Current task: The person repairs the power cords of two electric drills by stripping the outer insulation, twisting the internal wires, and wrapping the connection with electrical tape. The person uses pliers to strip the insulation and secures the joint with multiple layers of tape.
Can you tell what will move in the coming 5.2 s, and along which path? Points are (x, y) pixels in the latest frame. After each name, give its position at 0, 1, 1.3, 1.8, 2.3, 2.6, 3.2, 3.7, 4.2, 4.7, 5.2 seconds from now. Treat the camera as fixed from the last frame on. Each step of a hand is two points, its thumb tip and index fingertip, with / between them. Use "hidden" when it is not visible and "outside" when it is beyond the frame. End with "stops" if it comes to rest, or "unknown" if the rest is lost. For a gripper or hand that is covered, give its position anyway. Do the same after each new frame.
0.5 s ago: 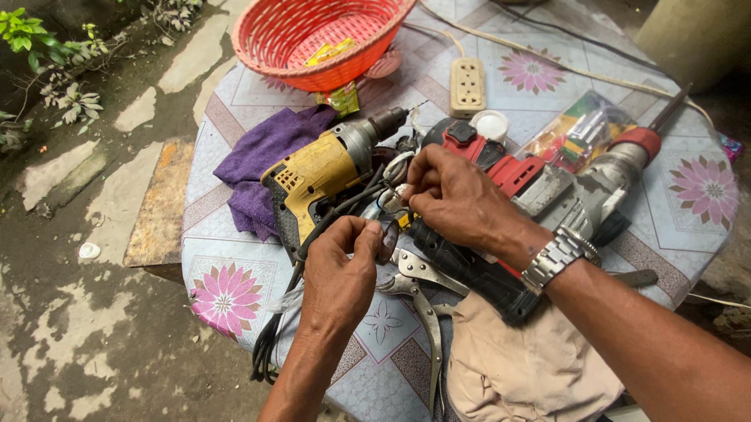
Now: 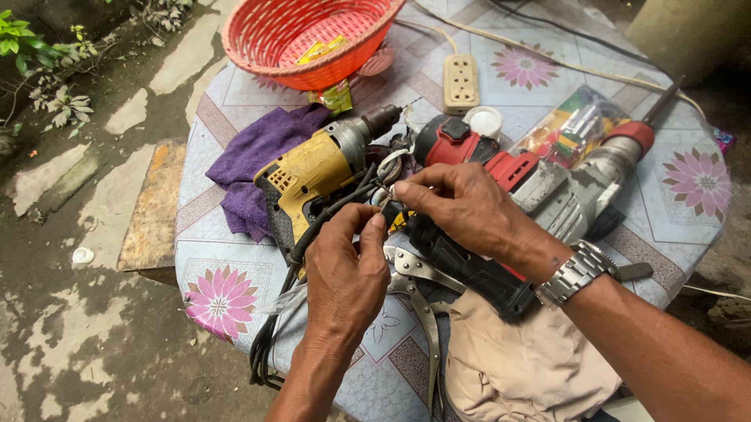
roll of black electrical tape: hidden hidden (404, 197) (402, 222) (400, 225) (397, 226) (392, 200) (382, 207) (389, 190) (362, 207) (346, 206)
strip of black electrical tape: hidden hidden hidden hidden hidden hidden hidden (403, 162) (424, 143) (425, 140) (433, 136)
black drill power cord: (330, 212) (313, 241) (313, 241) (333, 221) (334, 225) (335, 222) (301, 250) (362, 186) (326, 342) stops
left hand: (380, 215)/(381, 216) (397, 201)/(386, 217) (395, 210)/(392, 213) (387, 226)/(395, 224) (383, 219)/(394, 224) (385, 229)/(393, 235) (387, 210)/(388, 210) (381, 200)/(378, 227) (378, 192)/(397, 207) (371, 207)/(354, 258) (349, 201)/(348, 222)
right hand: (402, 193)/(403, 197) (413, 177)/(419, 181) (418, 174)/(422, 173) (413, 178)/(417, 180) (410, 182)/(414, 186) (408, 184)/(414, 189) (406, 166)/(414, 168) (423, 119)/(425, 123) (448, 90)/(447, 100) (485, 62)/(485, 67) (512, 48)/(513, 53)

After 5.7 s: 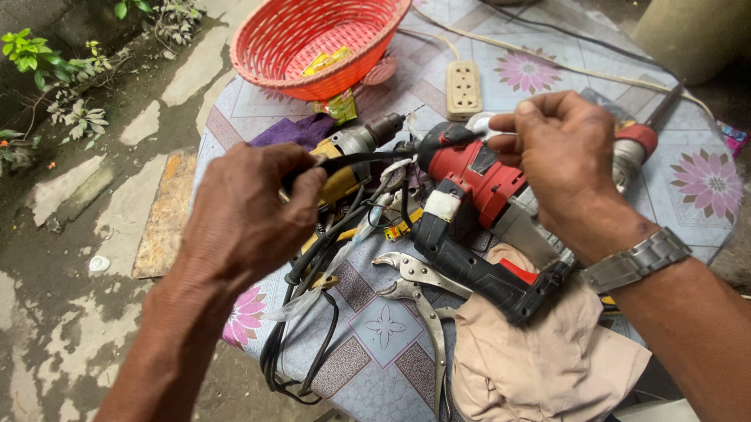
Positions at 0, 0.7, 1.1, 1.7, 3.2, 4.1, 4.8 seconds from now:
roll of black electrical tape: (296, 181) (204, 83) (163, 44) (284, 169) (341, 236) hidden (277, 285)
strip of black electrical tape: (381, 155) (304, 165) (299, 153) (342, 180) (376, 231) (380, 224) (382, 224)
left hand: (314, 175)/(319, 181) (248, 114)/(208, 118) (242, 93)/(225, 100) (325, 179)/(317, 197) (355, 240)/(339, 250) (267, 267)/(271, 264) (367, 213)/(370, 227)
right hand: (523, 104)/(517, 109) (318, 134)/(314, 80) (249, 112)/(261, 98) (351, 177)/(360, 192) (389, 237)/(393, 235) (380, 247)/(378, 218) (378, 250)/(376, 211)

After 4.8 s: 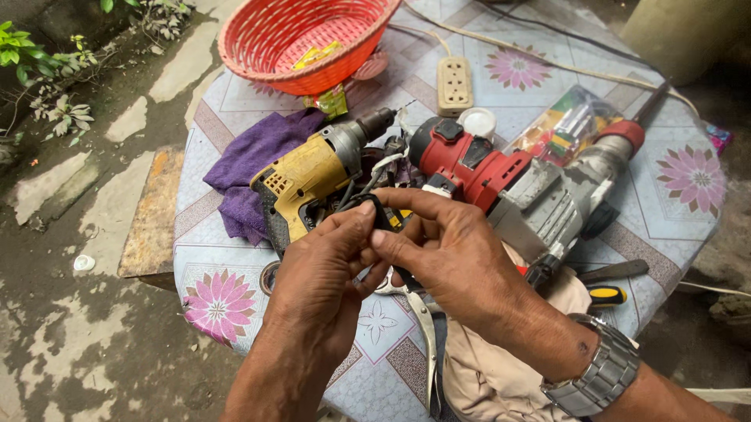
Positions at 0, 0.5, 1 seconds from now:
strip of black electrical tape: (380, 216) (344, 225) (361, 208)
black drill power cord: (345, 199) (345, 199) (286, 271)
left hand: (366, 205)/(368, 218) (331, 203)/(341, 208) (355, 208)/(358, 217)
right hand: (377, 241)/(374, 203) (401, 252)/(400, 216) (390, 172)/(408, 176)

